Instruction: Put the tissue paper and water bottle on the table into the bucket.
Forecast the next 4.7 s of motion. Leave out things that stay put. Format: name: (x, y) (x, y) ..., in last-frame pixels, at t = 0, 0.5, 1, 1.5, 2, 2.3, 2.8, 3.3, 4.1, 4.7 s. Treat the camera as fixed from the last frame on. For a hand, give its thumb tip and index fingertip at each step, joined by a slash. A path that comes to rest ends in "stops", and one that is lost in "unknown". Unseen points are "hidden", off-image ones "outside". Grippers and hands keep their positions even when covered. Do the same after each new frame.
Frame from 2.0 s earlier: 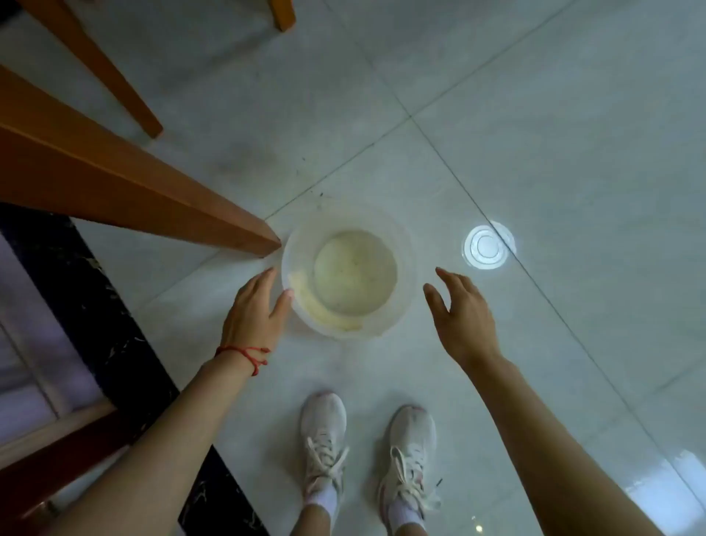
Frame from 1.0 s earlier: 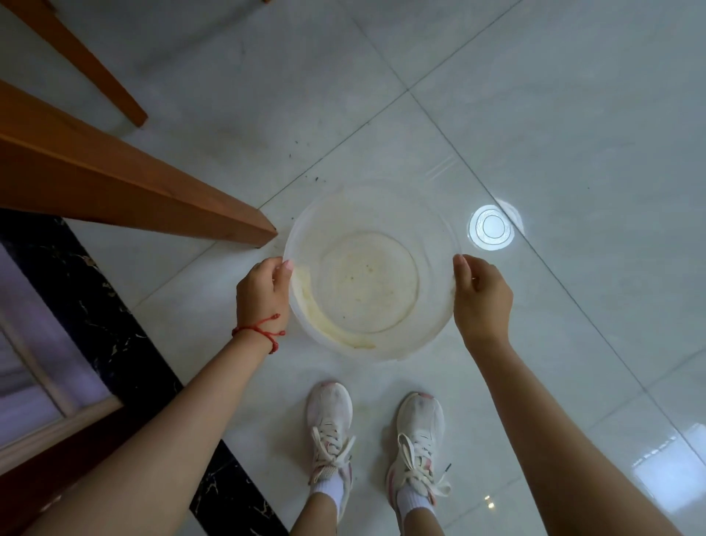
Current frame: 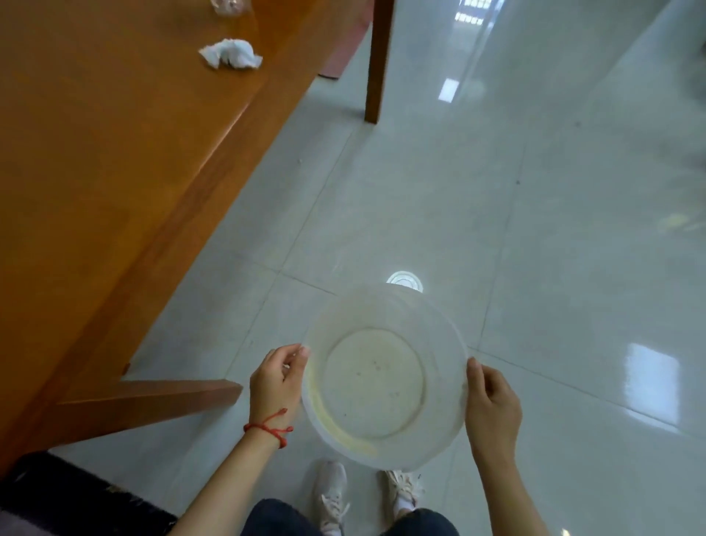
translucent plastic bucket: (385, 377) (553, 414) outside (688, 110) (628, 8) outside (493, 8) (405, 50) (364, 79) (346, 81)
left hand: (304, 346)/(303, 348) (440, 329)/(433, 337) (589, 234)/(598, 284) (575, 45)/(573, 72) outside outside/(506, 7) (418, 35)/(441, 49) (334, 91)/(371, 99) (318, 128)/(344, 129) (305, 141)/(336, 122)
right hand: (473, 359)/(462, 366) outside/(677, 438) outside outside outside outside outside outside/(422, 9) outside/(319, 5) (233, 41)/(204, 34)

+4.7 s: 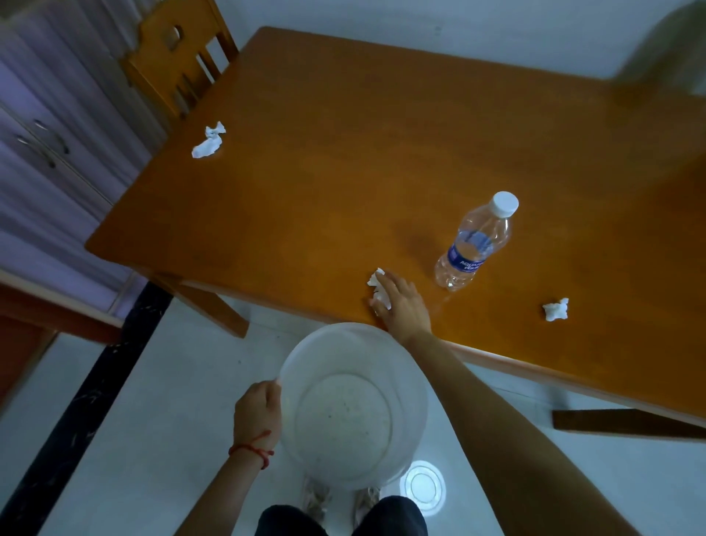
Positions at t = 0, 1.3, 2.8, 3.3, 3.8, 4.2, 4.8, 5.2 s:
translucent plastic bucket: (352, 406) (391, 431) (448, 434) (448, 438) (458, 467) (477, 480) (524, 456) (535, 448)
water bottle with blue label: (472, 246) (472, 246) (467, 250) (475, 293) (430, 435) (460, 448) (494, 435) (513, 427)
crumpled white tissue: (379, 290) (413, 408) (453, 402) (455, 409) (475, 440) (501, 435) (534, 429) hidden
left hand: (274, 378)/(278, 406) (327, 375)/(323, 406) (361, 403)/(371, 439) (363, 407)/(376, 444) (371, 428)/(384, 468) (389, 434)/(398, 473) (438, 444)/(454, 482) (449, 440)/(467, 477)
right hand: (372, 295)/(378, 271) (464, 439)/(471, 422) (487, 238)/(507, 208) (532, 273)/(542, 245) (448, 399)/(452, 386) (488, 415)/(496, 384) (589, 334)/(593, 313) (552, 309)/(554, 287)

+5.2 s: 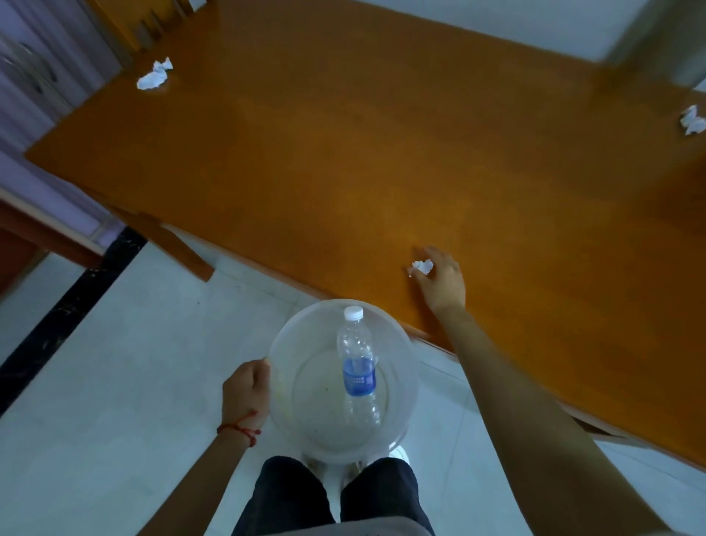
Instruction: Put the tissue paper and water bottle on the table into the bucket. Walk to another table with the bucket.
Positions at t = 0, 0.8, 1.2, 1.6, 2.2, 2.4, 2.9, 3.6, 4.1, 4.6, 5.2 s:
translucent plastic bucket: (343, 380) (344, 384) (355, 410) (352, 450) outside outside outside outside outside outside outside
water bottle with blue label: (359, 371) (349, 382) (358, 406) (357, 450) outside outside outside outside outside outside outside
crumpled white tissue: hidden hidden (376, 398) (379, 449) outside outside outside outside outside outside outside
small crumpled white tissue: (422, 266) (359, 359) (320, 453) (306, 450) outside outside outside outside outside outside outside
left hand: (264, 357)/(261, 387) (266, 360)/(264, 392) (282, 366)/(274, 400) (300, 371)/(284, 400) outside outside outside outside outside outside outside
right hand: (410, 264)/(423, 245) (337, 361)/(344, 341) (415, 391)/(431, 372) (436, 487)/(427, 477) outside outside outside outside outside outside outside

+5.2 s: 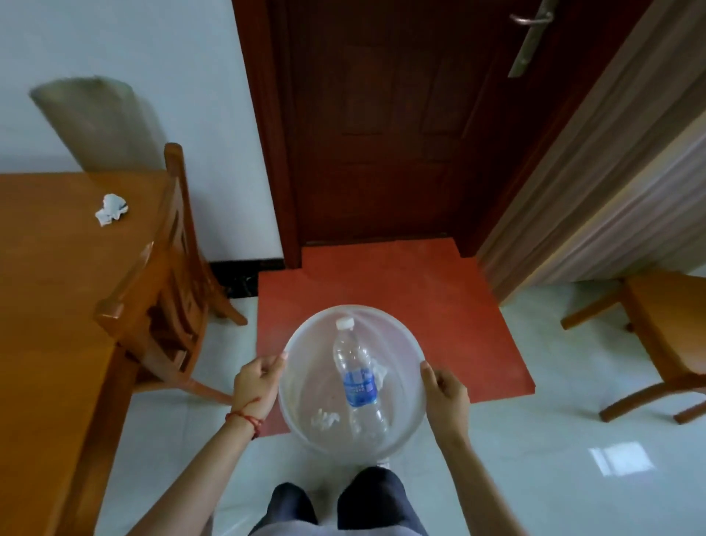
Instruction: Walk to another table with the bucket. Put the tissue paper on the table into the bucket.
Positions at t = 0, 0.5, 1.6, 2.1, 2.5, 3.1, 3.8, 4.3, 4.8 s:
translucent plastic bucket: (352, 384) (376, 255) (280, 166) (261, 159) (254, 169) (248, 171) (240, 175) (240, 182) (241, 182)
water bottle with blue label: (359, 384) (382, 252) (282, 164) (261, 156) (255, 168) (246, 170) (236, 174) (236, 182) (237, 182)
crumpled white tissue: (377, 372) (390, 240) (283, 154) (256, 148) (249, 160) (237, 163) (224, 171) (223, 180) (224, 179)
small crumpled white tissue: (324, 419) (366, 281) (284, 186) (278, 173) (276, 184) (267, 183) (259, 183) (261, 188) (261, 189)
crumpled white tissue: (111, 209) (111, 209) (111, 209) (111, 209) (111, 209) (111, 209) (111, 209) (115, 213) (142, 166)
left hand: (286, 349)/(283, 374) (320, 240)/(323, 265) (233, 172)/(244, 171) (231, 176)/(242, 181) (225, 184)/(235, 195) (228, 193)/(242, 200) (231, 201)/(239, 206) (235, 209)/(239, 215) (237, 208)/(241, 216)
right hand: (424, 364)/(430, 391) (422, 233)/(421, 240) (300, 140)/(299, 146) (258, 132)/(259, 137) (245, 144)/(249, 151) (226, 143)/(226, 150) (112, 174)/(93, 178) (123, 203)/(107, 208) (148, 159)/(140, 162)

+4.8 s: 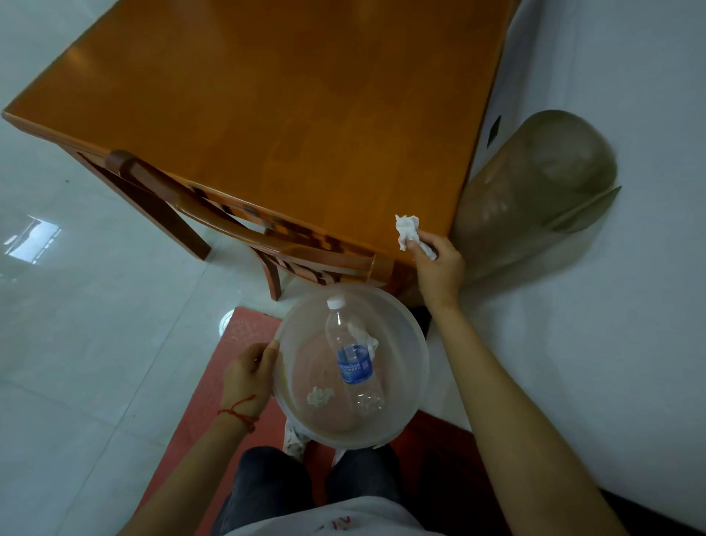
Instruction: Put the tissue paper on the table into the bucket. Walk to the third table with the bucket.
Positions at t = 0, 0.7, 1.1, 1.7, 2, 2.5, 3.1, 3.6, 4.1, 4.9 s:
translucent plastic bucket: (351, 367) (352, 383) (322, 392) (139, 411) (5, 435) outside outside outside outside outside
water bottle with blue label: (354, 360) (358, 379) (328, 386) (142, 404) (7, 424) outside outside outside outside outside
small crumpled white tissue: (320, 396) (323, 417) (299, 433) (120, 463) outside outside outside outside outside outside
crumpled white tissue: (411, 234) (383, 367) (349, 378) (163, 387) (26, 402) outside outside outside outside outside
left hand: (273, 339)/(279, 343) (276, 356)/(284, 364) (235, 382)/(249, 392) (26, 438)/(53, 442) outside outside outside outside outside outside
right hand: (410, 241)/(413, 231) (397, 369)/(405, 344) (391, 361)/(390, 346) (210, 349)/(215, 340) (65, 353)/(78, 342) outside outside outside outside outside

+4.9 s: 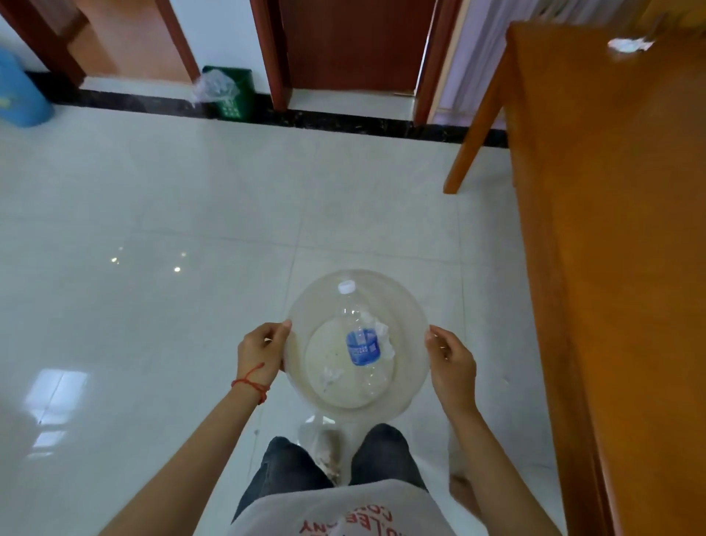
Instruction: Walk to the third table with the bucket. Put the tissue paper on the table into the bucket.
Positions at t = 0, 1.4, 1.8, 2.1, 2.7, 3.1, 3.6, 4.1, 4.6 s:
translucent plastic bucket: (356, 346) (408, 30) outside outside outside outside outside outside (581, 1)
water bottle with blue label: (363, 343) (411, 29) outside outside outside outside outside outside (584, 2)
small crumpled white tissue: (330, 377) (391, 44) (413, 10) outside outside outside outside outside outside
crumpled white tissue: (384, 339) (423, 28) outside outside outside outside outside outside (586, 5)
left hand: (288, 319)/(293, 335) (370, 7)/(371, 22) outside outside outside outside outside outside outside
right hand: (429, 333)/(427, 327) (452, 27)/(451, 32) outside/(469, 1) outside outside outside outside (595, 2)/(593, 8) (614, 10)/(614, 18)

